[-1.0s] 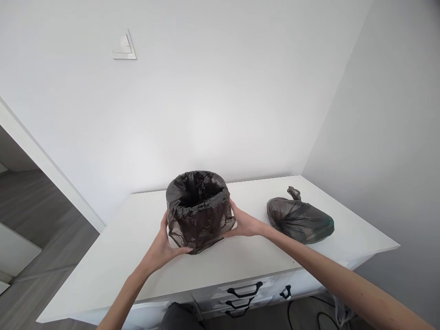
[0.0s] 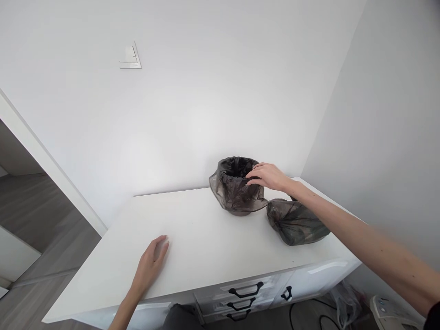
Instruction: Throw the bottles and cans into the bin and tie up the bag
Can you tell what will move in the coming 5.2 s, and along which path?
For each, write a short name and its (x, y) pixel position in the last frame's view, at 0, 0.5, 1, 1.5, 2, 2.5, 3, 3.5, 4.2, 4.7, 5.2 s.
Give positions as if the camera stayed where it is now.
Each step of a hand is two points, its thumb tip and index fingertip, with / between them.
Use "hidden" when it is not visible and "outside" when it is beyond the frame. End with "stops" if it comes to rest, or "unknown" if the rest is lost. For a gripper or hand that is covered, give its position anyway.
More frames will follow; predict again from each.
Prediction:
small bin lined with a black bag: (238, 186) (273, 177) (276, 177) stops
translucent black plastic bag: (297, 224) (297, 224) (297, 224) (297, 224) (297, 224) (297, 224) (297, 224) (285, 224) (235, 226) (235, 228) (242, 240)
left hand: (167, 244)/(167, 239) (168, 244)/(167, 239) (168, 244)/(168, 239) (168, 244)/(168, 238) (168, 244)/(169, 239) (167, 245)/(168, 239) (166, 245)/(168, 239) (165, 246)/(168, 240) (167, 245)/(169, 240) (179, 249)/(183, 241) (224, 246)/(231, 245)
right hand: (244, 184)/(244, 182) (278, 172)/(278, 169) (261, 193)/(253, 187) (255, 241)/(247, 231) (252, 241)/(246, 235) (252, 241)/(246, 236) (295, 220)/(289, 210) (306, 225)/(303, 215) (256, 244)/(251, 238) (236, 252)/(235, 248) (245, 260)/(246, 262)

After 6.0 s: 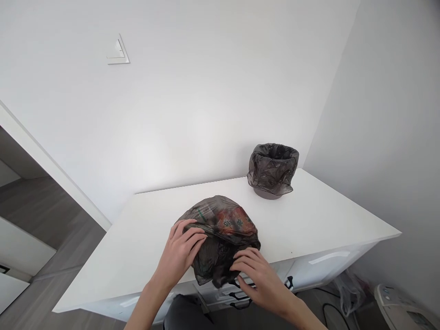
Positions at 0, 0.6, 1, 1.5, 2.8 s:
translucent black plastic bag: (220, 236) (219, 243) (213, 230) (213, 235) (208, 239)
left hand: (204, 245)/(211, 239) (196, 230)/(201, 230) (229, 262)/(237, 262) (199, 251)/(194, 256) (110, 201)/(112, 205)
right hand: (240, 274)/(229, 270) (235, 277)/(226, 266) (229, 234)/(219, 227) (228, 236)/(226, 230) (233, 235)/(236, 226)

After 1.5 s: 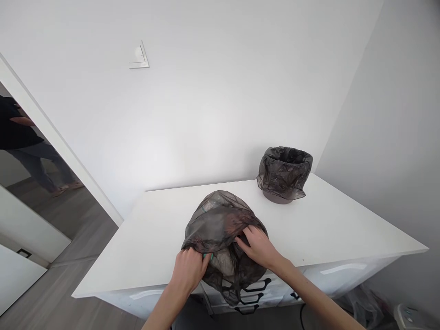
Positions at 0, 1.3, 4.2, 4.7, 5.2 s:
translucent black plastic bag: (223, 234) (218, 239) (219, 244) stops
left hand: (208, 249)/(204, 254) (128, 195)/(129, 199) unknown
right hand: (237, 236)/(235, 230) (243, 236)/(245, 227) (244, 238)/(243, 227) (243, 238)/(241, 222) (245, 235)/(242, 220)

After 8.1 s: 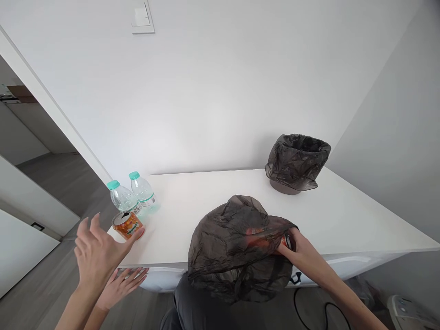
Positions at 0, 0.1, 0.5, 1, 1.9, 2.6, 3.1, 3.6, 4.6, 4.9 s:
translucent black plastic bag: (237, 249) (238, 248) (239, 241) (232, 233) (239, 241) (240, 242) (243, 243) (247, 240) (240, 243) (237, 239)
orange soda can: (268, 241) (268, 240) (268, 244) (262, 256) hidden hidden (111, 242) stops
right hand: (273, 238)/(274, 233) (274, 238)/(275, 234) (276, 238)/(277, 237) (266, 244)/(261, 237) (264, 216)/(261, 215) (264, 216)/(263, 215) (276, 222)/(275, 215) (282, 229)/(279, 211) (287, 243)/(277, 227) (257, 249)/(247, 230)

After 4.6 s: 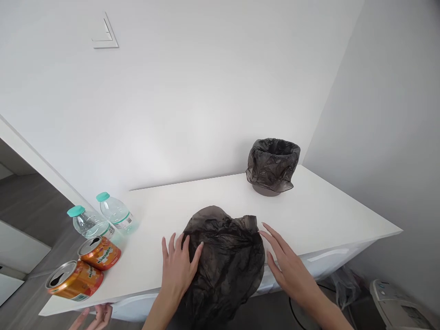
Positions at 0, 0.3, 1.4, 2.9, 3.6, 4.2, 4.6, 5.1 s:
translucent black plastic bag: (223, 259) (218, 258) (207, 251) (200, 241) (191, 242) (194, 256) (205, 249) (202, 256)
left hand: (202, 247)/(197, 234) (205, 232)/(205, 223) (195, 233)/(193, 218) (177, 241)/(189, 223) (164, 248)/(155, 246) (178, 251)/(168, 229) (201, 254)/(206, 234) (194, 263)/(195, 254)
right hand: (268, 254)/(258, 238) (237, 267)/(227, 247) (212, 237)/(216, 220) (192, 245)/(190, 227) (203, 235)/(196, 220) (189, 265)/(193, 232) (205, 288)/(197, 255) (225, 257)/(218, 239)

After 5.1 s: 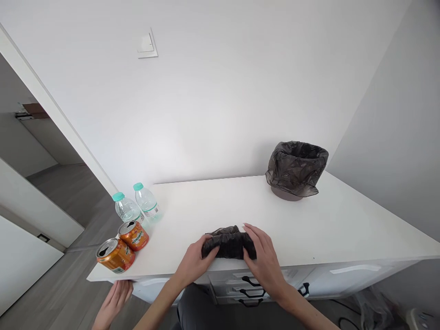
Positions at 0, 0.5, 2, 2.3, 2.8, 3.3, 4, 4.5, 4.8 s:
translucent black plastic bag: (228, 244) (225, 237) hidden (322, 220) stops
left hand: (217, 251)/(218, 243) (226, 250)/(232, 231) (218, 241)/(216, 229) (219, 243)/(219, 229) (223, 244)/(222, 224) (224, 244)/(221, 224) (224, 245)/(221, 226) (223, 245)/(220, 228) (222, 246)/(220, 229)
right hand: (247, 249)/(240, 232) (229, 248)/(220, 234) unknown

